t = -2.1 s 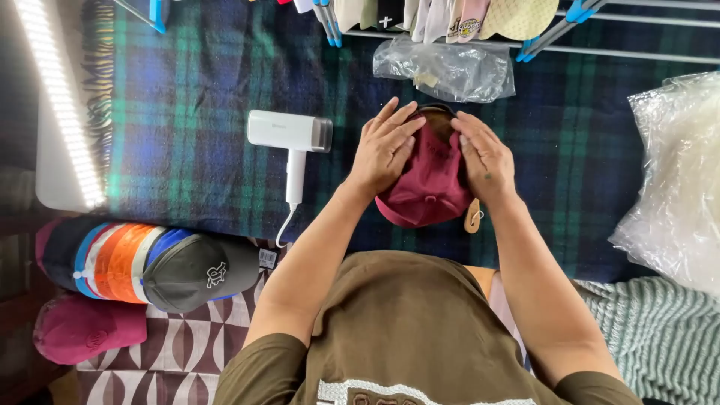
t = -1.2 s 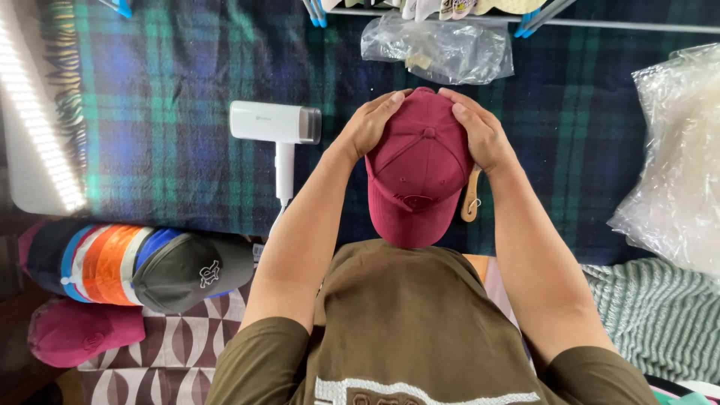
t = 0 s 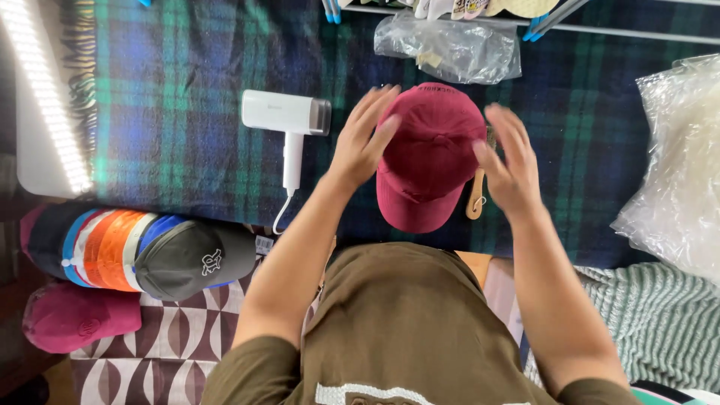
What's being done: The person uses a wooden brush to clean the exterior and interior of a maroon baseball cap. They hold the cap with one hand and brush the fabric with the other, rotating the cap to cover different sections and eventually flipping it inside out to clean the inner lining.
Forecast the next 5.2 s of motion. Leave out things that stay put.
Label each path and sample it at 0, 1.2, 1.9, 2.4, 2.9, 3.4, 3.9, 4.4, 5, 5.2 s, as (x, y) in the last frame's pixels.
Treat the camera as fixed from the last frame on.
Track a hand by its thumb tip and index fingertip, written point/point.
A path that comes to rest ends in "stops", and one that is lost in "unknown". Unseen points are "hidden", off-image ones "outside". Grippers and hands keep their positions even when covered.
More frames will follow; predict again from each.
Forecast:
wooden brush: (479, 182) (479, 182) (488, 152) (492, 117) (446, 55) (478, 32) (482, 79) (492, 75) (504, 146) (508, 134)
left hand: (396, 121)/(396, 92) (438, 80)/(434, 88) (371, 144)/(361, 126) (380, 183)/(386, 184) (378, 184)/(386, 189) (380, 165)/(370, 144) (398, 146)/(390, 113) (393, 150)/(385, 116) (381, 198)/(381, 191) (384, 198)/(383, 192)
right hand: (477, 143)/(488, 113) (486, 107)/(464, 94) (469, 183)/(492, 177) (510, 170)/(516, 156) (484, 121)/(478, 88) (501, 91)/(496, 72) (496, 145)/(494, 124) (496, 127)/(492, 112) (490, 184)/(495, 168) (505, 184)/(516, 161)

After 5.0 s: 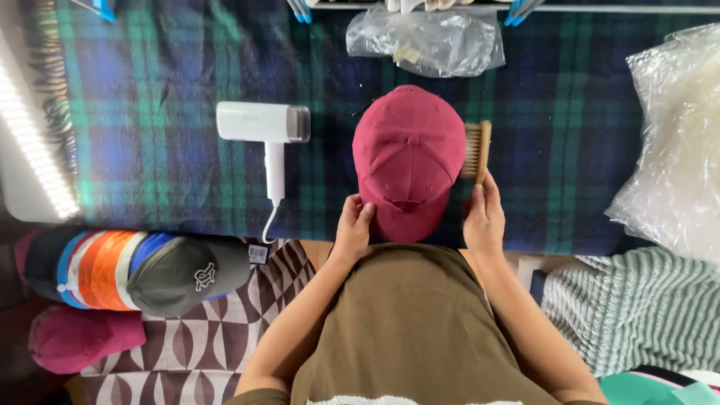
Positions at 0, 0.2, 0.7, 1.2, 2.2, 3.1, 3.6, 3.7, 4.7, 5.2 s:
wooden brush: (478, 155) (477, 148) (481, 132) (483, 73) (480, 69) (383, 83) (340, 126) (331, 135) (333, 152) (418, 121)
left hand: (368, 202)/(368, 195) (370, 202)/(370, 196) (371, 202)/(371, 197) (347, 183)/(336, 163) (366, 125)/(374, 108) (358, 104)/(370, 75) (330, 159)/(321, 131) (327, 164)/(313, 138) (326, 180)/(314, 157) (385, 152)/(394, 117)
right hand: (475, 186)/(480, 169) (486, 189)/(495, 166) (499, 169)/(499, 151) (476, 108)/(482, 117) (446, 114)/(467, 110) (457, 137)/(452, 130) (438, 106)/(431, 88) (440, 105)/(432, 88) (441, 102)/(435, 89) (455, 112)/(443, 95)

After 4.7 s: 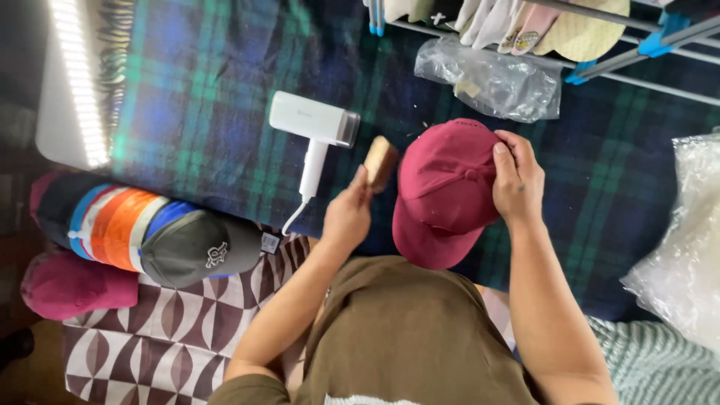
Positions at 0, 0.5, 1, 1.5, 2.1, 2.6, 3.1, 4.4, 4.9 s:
maroon baseball cap: (446, 191) (452, 198) (451, 195) (454, 195) (452, 193) (452, 203) (448, 204) (467, 196) (445, 194)
wooden brush: (379, 165) (484, 157) (483, 113) (439, 168) (399, 193) (471, 152) (496, 128) (428, 205) (486, 199)
left hand: (368, 191)/(361, 167) (446, 182)/(465, 151) (441, 133)/(460, 107) (416, 204)/(417, 172) (389, 230)/(382, 202) (433, 174)/(453, 152) (468, 133)/(481, 117) (425, 244)/(407, 226) (389, 220)/(396, 211)
right hand: (504, 145)/(499, 130) (515, 157)/(505, 138) (516, 151)/(501, 138) (513, 146)/(501, 137) (512, 148)/(503, 138) (517, 150)/(504, 140) (524, 155)/(507, 142) (430, 261)/(428, 233) (486, 236)/(504, 221)

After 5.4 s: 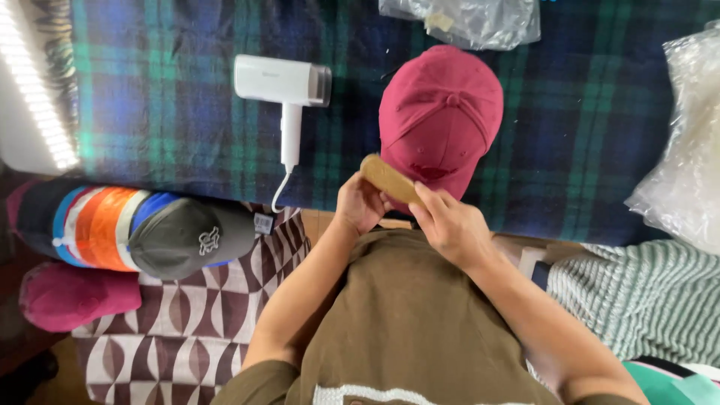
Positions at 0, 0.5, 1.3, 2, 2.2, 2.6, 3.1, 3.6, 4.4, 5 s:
wooden brush: (393, 182) (387, 207) (436, 213) (404, 206) (442, 196) (423, 175) (534, 114) (461, 135) (463, 113) (511, 70)
left hand: (370, 168)/(380, 171) (376, 164)/(390, 168) (378, 169)/(385, 171) (361, 161)/(384, 174) (376, 166)/(384, 173) (379, 173)/(384, 177) (379, 173)/(385, 177) (380, 172)/(385, 176) (450, 35)/(450, 45) (457, 35)/(449, 43)
right hand: (415, 206)/(416, 187) (412, 229)/(413, 208) (451, 234)/(463, 225) (421, 234)/(441, 233) (458, 217)/(472, 210) (444, 196)/(460, 198) (531, 155)/(530, 166) (478, 165)/(489, 166) (477, 151)/(493, 134) (525, 96)/(513, 106)

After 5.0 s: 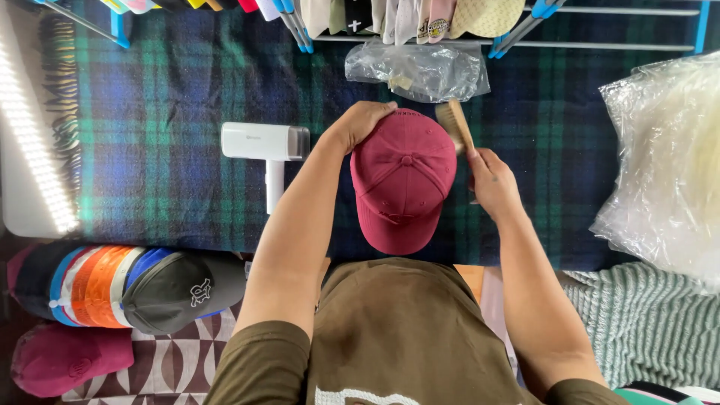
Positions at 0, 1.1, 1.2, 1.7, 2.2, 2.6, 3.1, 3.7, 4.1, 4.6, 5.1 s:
wooden brush: (457, 128) (453, 154) (463, 163) (444, 178) (478, 145) (489, 168) (383, 121) (445, 134) (419, 132) (413, 120) (396, 129)
left hand: (406, 104)/(403, 108) (377, 116)/(389, 115) (378, 114)/(390, 114) (380, 113)/(391, 113) (377, 113)/(389, 112) (356, 111)/(355, 95) (372, 155)/(355, 116) (431, 142)/(429, 134) (399, 153)/(405, 115) (393, 133)/(396, 115) (377, 148)/(376, 121)
right hand: (470, 150)/(463, 157) (467, 191)/(468, 178) (471, 197)/(467, 193) (459, 213)/(464, 197) (488, 179)/(476, 177) (487, 208)/(490, 196) (424, 191)/(430, 169) (422, 188)/(430, 171) (424, 177)/(431, 171) (433, 162)/(440, 159) (427, 148)/(437, 147)

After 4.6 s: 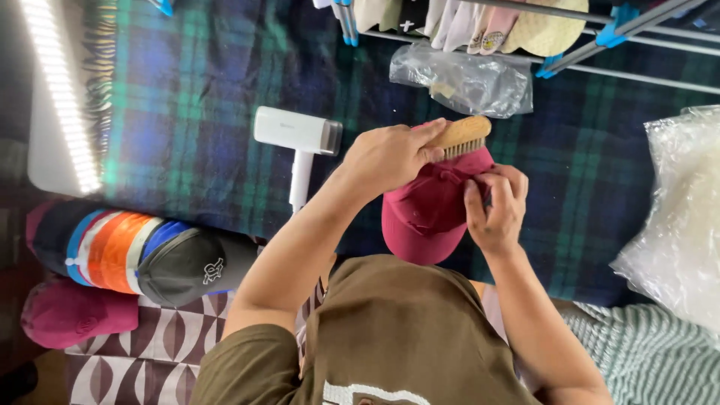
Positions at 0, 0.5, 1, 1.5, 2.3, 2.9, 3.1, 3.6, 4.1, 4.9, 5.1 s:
maroon baseball cap: (431, 202) (429, 200) (432, 195) (428, 192) (426, 194) (428, 201) (429, 191) (429, 193) (433, 191) (444, 173) (444, 173)
wooden brush: (459, 136) (441, 144) (417, 156) (373, 173) (389, 161) (459, 139) (399, 110) (427, 110) (379, 166) (382, 175) (417, 186)
left hand: (437, 148)/(440, 128) (419, 161)/(421, 132) (402, 183)/(394, 149) (371, 196)/(361, 177) (378, 194)/(370, 174) (439, 150)/(439, 136) (388, 121)/(387, 105) (410, 130)/(412, 104) (373, 192)/(364, 168) (407, 199)/(384, 183) (439, 218)/(415, 195)
right hand: (471, 181)/(479, 180) (467, 166)/(477, 167) (470, 163)/(474, 141) (474, 163)/(476, 137) (469, 163)/(474, 138) (486, 165)/(489, 145) (485, 162)/(484, 140) (485, 162)/(484, 141) (486, 161)/(485, 140) (398, 240)/(418, 202) (436, 225)/(439, 200)

